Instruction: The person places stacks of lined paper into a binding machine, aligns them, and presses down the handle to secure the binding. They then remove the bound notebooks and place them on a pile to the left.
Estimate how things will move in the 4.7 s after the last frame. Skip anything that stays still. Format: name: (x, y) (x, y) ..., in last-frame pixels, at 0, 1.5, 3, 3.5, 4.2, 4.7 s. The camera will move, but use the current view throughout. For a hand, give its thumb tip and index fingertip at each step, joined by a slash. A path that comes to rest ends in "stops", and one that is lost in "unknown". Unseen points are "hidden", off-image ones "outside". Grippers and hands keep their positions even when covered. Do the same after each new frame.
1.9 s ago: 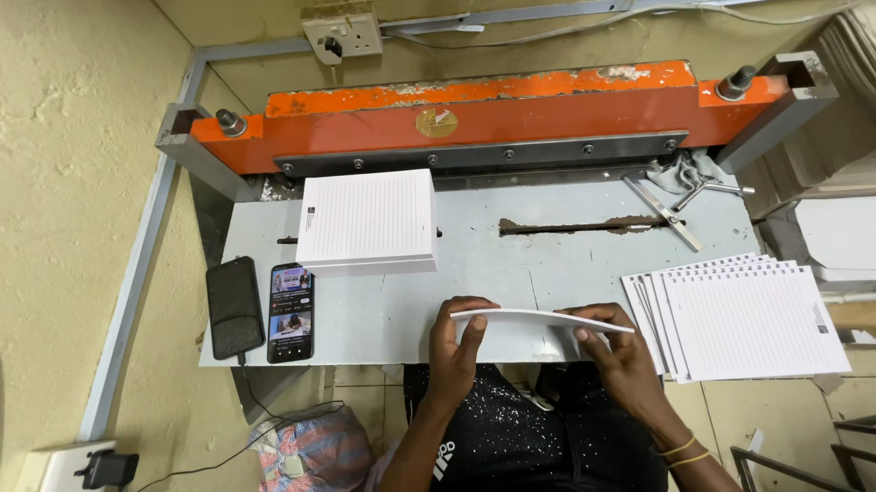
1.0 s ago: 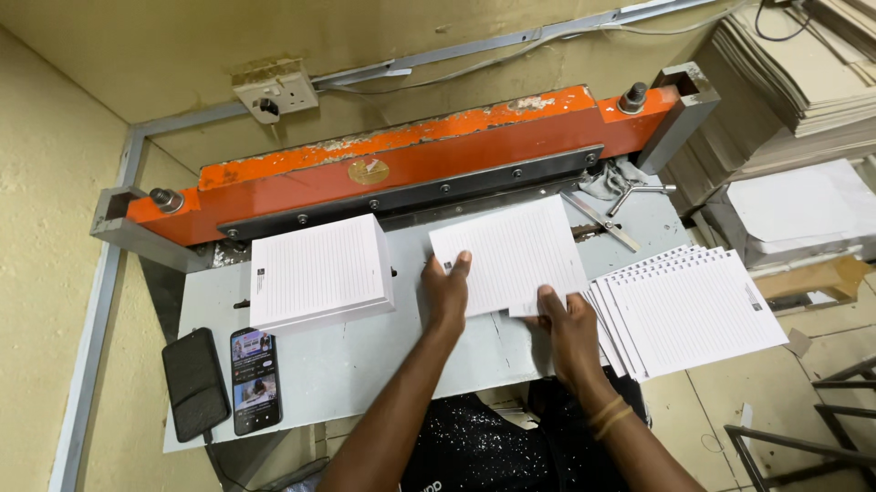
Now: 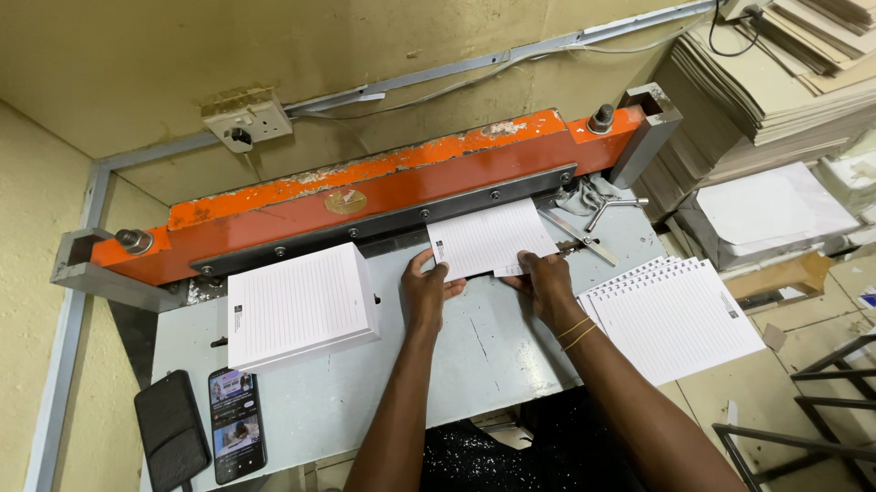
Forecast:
thin stack of lined paper: (490, 241) (698, 245) (669, 324) stops
thin stack of lined paper: hidden hidden hidden (294, 299) (387, 370) (474, 376)
left hand: (443, 265)/(432, 252) (410, 350)/(411, 328) (314, 346)/(311, 334) (301, 332)/(304, 333) (317, 387)/(337, 373) (414, 382)/(415, 376)
right hand: (519, 252)/(523, 256) (714, 292)/(727, 315) (655, 334)/(642, 316) (477, 327)/(457, 326) (430, 354)/(419, 350) (511, 365)/(510, 359)

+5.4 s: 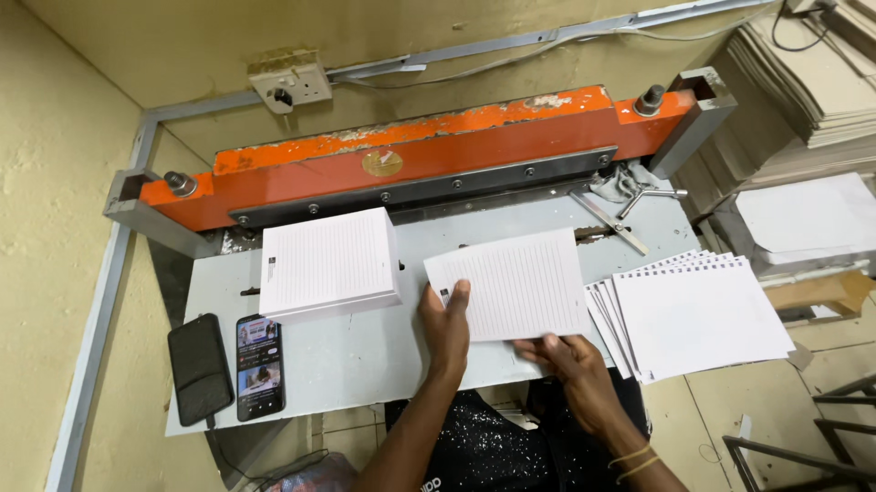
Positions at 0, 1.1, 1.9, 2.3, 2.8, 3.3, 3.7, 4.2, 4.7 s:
thin stack of lined paper: (509, 287) (522, 217) (520, 217) (725, 235) (704, 313) stops
thin stack of lined paper: hidden hidden hidden hidden hidden (330, 253) (338, 272) (486, 330) (506, 338)
left hand: (465, 283)/(458, 276) (469, 239)/(460, 222) (469, 239)/(472, 230) (388, 298)/(386, 286) (347, 294)/(347, 290) (342, 288)/(347, 284) (337, 319)/(333, 315) (422, 336)/(431, 318) (457, 337)/(455, 327)
right hand: (544, 337)/(535, 353) (556, 232)/(552, 239) (555, 228)/(552, 236) (752, 289)/(732, 291) (653, 386)/(651, 353) (415, 365)/(405, 346) (380, 254)/(371, 250) (543, 330)/(543, 342) (543, 343)/(541, 350)

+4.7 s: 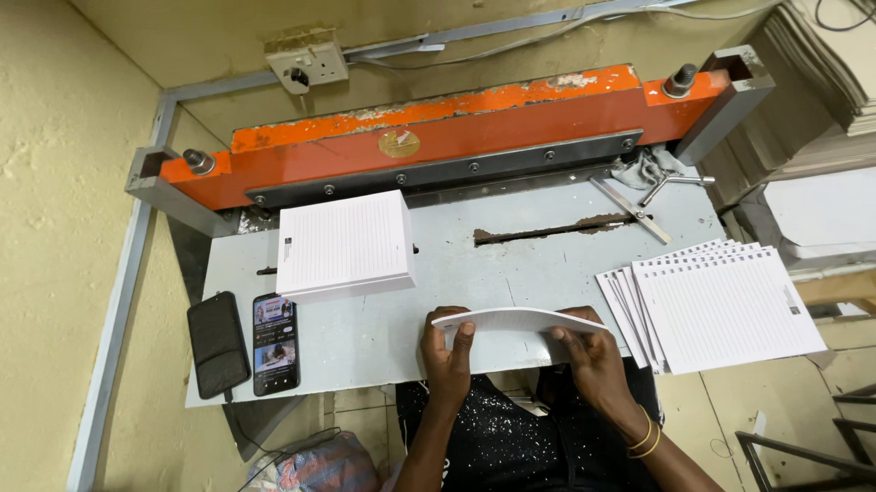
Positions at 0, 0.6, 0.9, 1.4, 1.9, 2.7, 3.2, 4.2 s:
thin stack of lined paper: (517, 325) (540, 220) (534, 206) (536, 204) (534, 204) (783, 256) (718, 302) (730, 300)
left hand: (468, 323)/(466, 313) (491, 228)/(490, 236) (485, 233)/(474, 222) (488, 222)/(475, 207) (485, 222)/(487, 210) (374, 280)/(373, 268) (361, 273)/(363, 271) (347, 343)/(353, 327)
right hand: (555, 330)/(553, 338) (576, 247)/(568, 256) (567, 226)/(564, 229) (567, 217)/(563, 221) (566, 217)/(564, 223) (768, 326)/(771, 294) (650, 337)/(638, 309) (508, 311)/(538, 321)

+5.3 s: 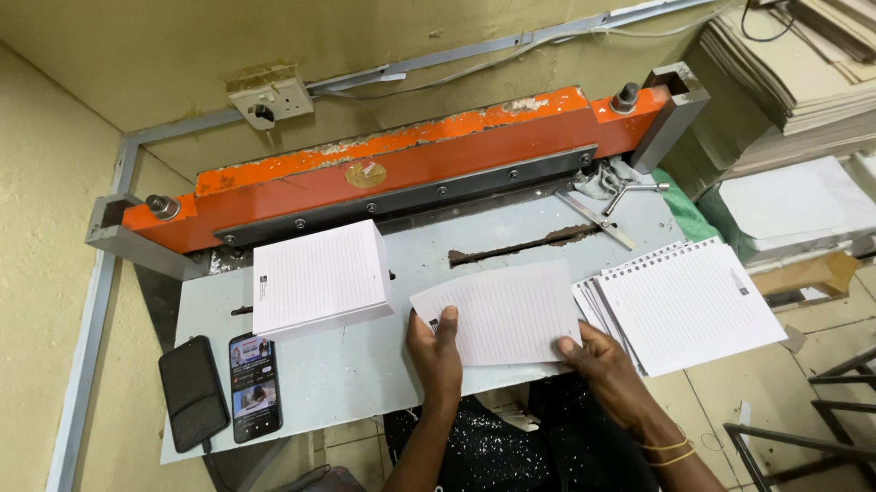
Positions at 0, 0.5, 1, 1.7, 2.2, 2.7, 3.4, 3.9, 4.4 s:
thin stack of lined paper: (498, 314) (510, 234) (506, 220) (506, 222) (574, 247) (690, 302) stops
thin stack of lined paper: hidden hidden hidden hidden hidden hidden (309, 272) (433, 335) (497, 354)
left hand: (452, 309)/(445, 302) (462, 256)/(460, 255) (458, 243)/(448, 231) (458, 243)/(459, 232) (447, 285)/(445, 270) (344, 311)/(339, 303) (334, 305)/(330, 301) (375, 344)/(389, 328) (444, 356)/(445, 348)
right hand: (561, 343)/(558, 350) (543, 254)/(541, 257) (539, 233)/(537, 241) (541, 228)/(537, 235) (614, 246)/(620, 262) (678, 378)/(679, 344) (350, 252)/(354, 268) (490, 337)/(483, 316) (538, 351)/(537, 344)

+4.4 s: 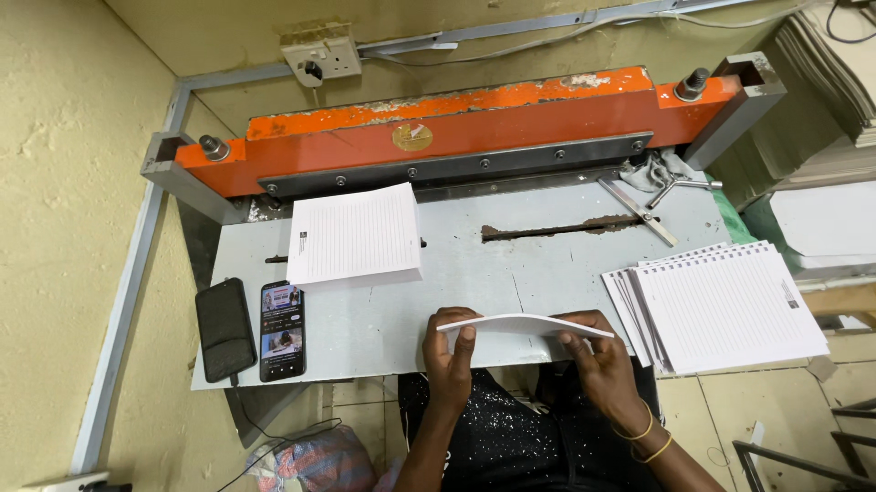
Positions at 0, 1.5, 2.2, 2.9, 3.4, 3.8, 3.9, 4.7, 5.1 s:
thin stack of lined paper: (524, 329) (546, 204) (546, 202) (729, 308) stops
thin stack of lined paper: hidden hidden hidden hidden (350, 229) (363, 256) (366, 268) (520, 304) (516, 307)
left hand: (469, 326)/(471, 319) (496, 220)/(485, 205) (496, 220)/(483, 203) (373, 269)/(368, 268) (366, 263)/(369, 261) (360, 291)/(364, 287) (347, 325)/(335, 306) (464, 295)/(465, 285) (469, 307)/(472, 294)
right hand: (562, 335)/(561, 329) (580, 221)/(576, 225) (579, 218)/(575, 225) (712, 390)/(707, 347) (554, 329)/(543, 302) (410, 237)/(406, 256) (408, 256)/(403, 247) (560, 312)/(561, 341) (557, 316)/(566, 334)

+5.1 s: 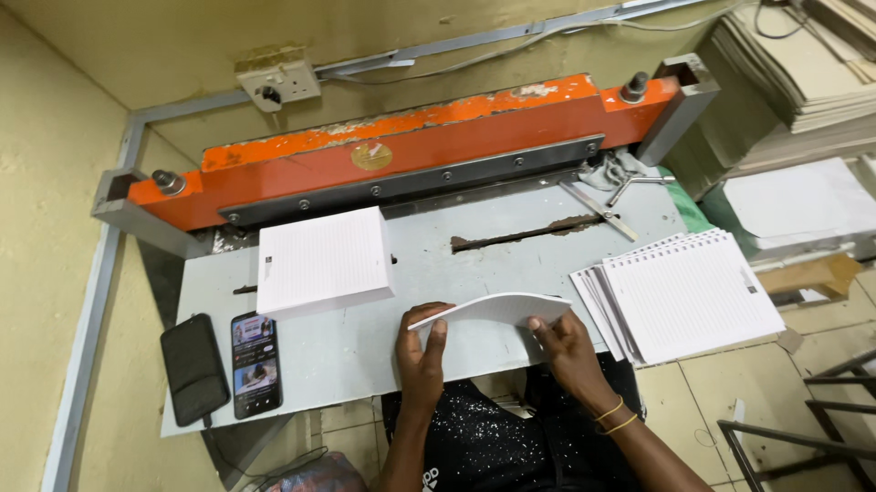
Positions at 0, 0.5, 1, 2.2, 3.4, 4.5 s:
thin stack of lined paper: (490, 317) (478, 316) (498, 271) (512, 204) (776, 225) (680, 291)
left hand: (442, 322)/(444, 308) (447, 321)/(435, 303) (454, 275)/(444, 264) (461, 223)/(448, 213) (355, 283)/(352, 275) (330, 284)/(332, 284)
right hand: (531, 321)/(542, 338) (528, 321)/(521, 325) (555, 322)/(571, 308) (548, 220)/(543, 229) (778, 308)/(779, 288) (385, 243)/(375, 267)

